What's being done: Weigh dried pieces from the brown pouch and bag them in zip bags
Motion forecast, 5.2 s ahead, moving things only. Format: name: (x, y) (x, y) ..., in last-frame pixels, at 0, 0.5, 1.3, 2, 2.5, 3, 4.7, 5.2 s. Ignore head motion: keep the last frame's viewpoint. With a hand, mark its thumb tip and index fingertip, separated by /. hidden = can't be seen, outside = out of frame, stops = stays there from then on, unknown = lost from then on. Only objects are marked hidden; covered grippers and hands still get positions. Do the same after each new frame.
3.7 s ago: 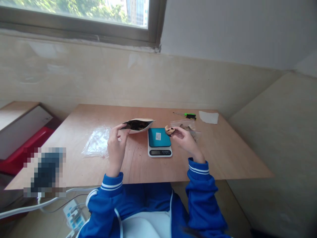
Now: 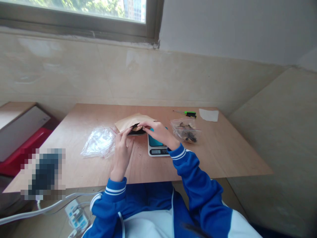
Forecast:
right hand: (144, 128)/(138, 128) (159, 136)/(155, 135) (164, 145)/(162, 137) (142, 131)/(133, 132) unknown

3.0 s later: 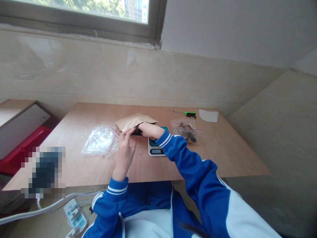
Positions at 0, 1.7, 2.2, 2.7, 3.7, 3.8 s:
right hand: (138, 131)/(133, 132) (166, 123)/(158, 123) (136, 132)/(132, 131) (127, 128)/(120, 127) (141, 133)/(140, 132) (141, 132)/(140, 131)

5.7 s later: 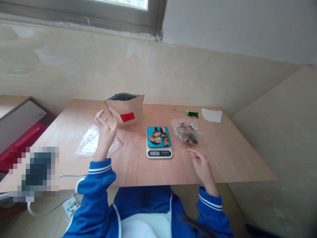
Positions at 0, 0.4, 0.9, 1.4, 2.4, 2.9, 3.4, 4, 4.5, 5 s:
clear zip bag: hidden hidden (111, 138) (139, 142) (126, 141) (131, 141) (133, 141) (131, 142) (135, 140) (137, 140)
bunch of dried brown slices: (158, 136) (158, 136) (158, 136) (158, 136) (158, 136) (159, 136) (140, 135) (131, 147) (136, 144) (138, 142)
right hand: (191, 153)/(187, 151) (190, 154)/(186, 152) (184, 155)/(179, 152) (144, 153)/(142, 147) (164, 140)/(165, 132) (163, 138)/(164, 133) (138, 136)/(143, 129) (154, 135)/(153, 129) (155, 130)/(154, 124) (151, 134)/(147, 125)

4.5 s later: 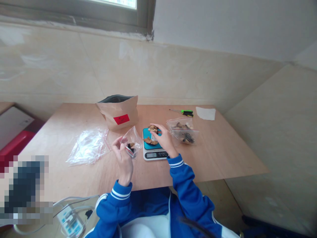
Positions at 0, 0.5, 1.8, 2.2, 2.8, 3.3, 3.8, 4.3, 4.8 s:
clear zip bag: (131, 143) (133, 143) (141, 158) (152, 147) (162, 143) (151, 149) (140, 145) (142, 152) (142, 160)
bunch of dried brown slices: (131, 147) (133, 146) (140, 163) (153, 152) (165, 147) (152, 155) (137, 151) (139, 160) (141, 165)
left hand: (122, 142)/(122, 139) (122, 141)/(124, 138) (132, 144)/(135, 140) (138, 147)/(138, 139) (143, 137)/(145, 137) (127, 140)/(130, 140) (120, 136)/(124, 138) (127, 145)/(128, 149) (137, 155)/(137, 154)
right hand: (151, 132)/(149, 125) (146, 136)/(142, 127) (146, 151)/(145, 144) (163, 138)/(163, 138) (180, 136)/(172, 136) (175, 138)/(170, 140) (163, 135)/(161, 137) (162, 143)/(160, 145) (146, 151)/(144, 154)

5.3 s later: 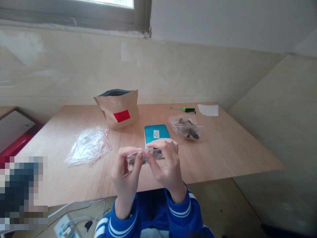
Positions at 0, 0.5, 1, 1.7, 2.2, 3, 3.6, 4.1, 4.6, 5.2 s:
clear zip bag: (145, 156) (147, 160) (145, 162) (144, 161) (149, 163) (139, 157) (139, 157) (140, 158) (147, 156) (191, 147)
bunch of dried brown slices: (146, 157) (147, 161) (144, 164) (142, 166) (149, 165) (140, 161) (139, 161) (140, 163) (147, 159) (192, 152)
left hand: (140, 153)/(140, 153) (144, 154)/(144, 154) (138, 159)/(136, 152) (135, 153)/(135, 153) (144, 155)/(145, 156) (130, 145)/(131, 145) (122, 144)/(121, 145) (123, 144)/(124, 145) (123, 144)/(124, 148) (136, 143)/(140, 141)
right hand: (149, 150)/(147, 148) (155, 148)/(150, 155) (148, 152)/(146, 154) (146, 151)/(144, 153) (151, 149)/(149, 155) (144, 146)/(140, 150) (150, 148)/(144, 151) (151, 152)/(147, 152) (163, 146)/(156, 144) (195, 142)/(195, 142)

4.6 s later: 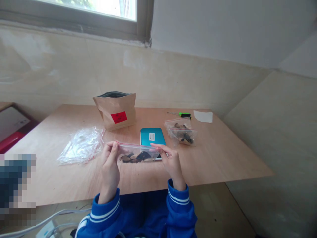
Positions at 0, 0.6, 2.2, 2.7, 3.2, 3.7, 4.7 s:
brown paper pouch with red label: (116, 110) (116, 110) (123, 127) (125, 130) (125, 130) (128, 129) (131, 130)
clear zip bag: (140, 154) (184, 150) (183, 143) stops
bunch of dried brown slices: (139, 157) (185, 155) (181, 146) stops
dried brown piece: hidden hidden hidden hidden hidden (133, 138) (148, 137)
left hand: (118, 143)/(119, 147) (130, 143)/(135, 142) (116, 139)/(122, 131) (123, 149)/(131, 139) (122, 148)/(129, 140) (122, 144)/(129, 133) (121, 142)/(127, 132)
right hand: (156, 147)/(150, 145) (188, 145)/(189, 146) (128, 141)/(124, 139) (117, 139)/(115, 133) unknown

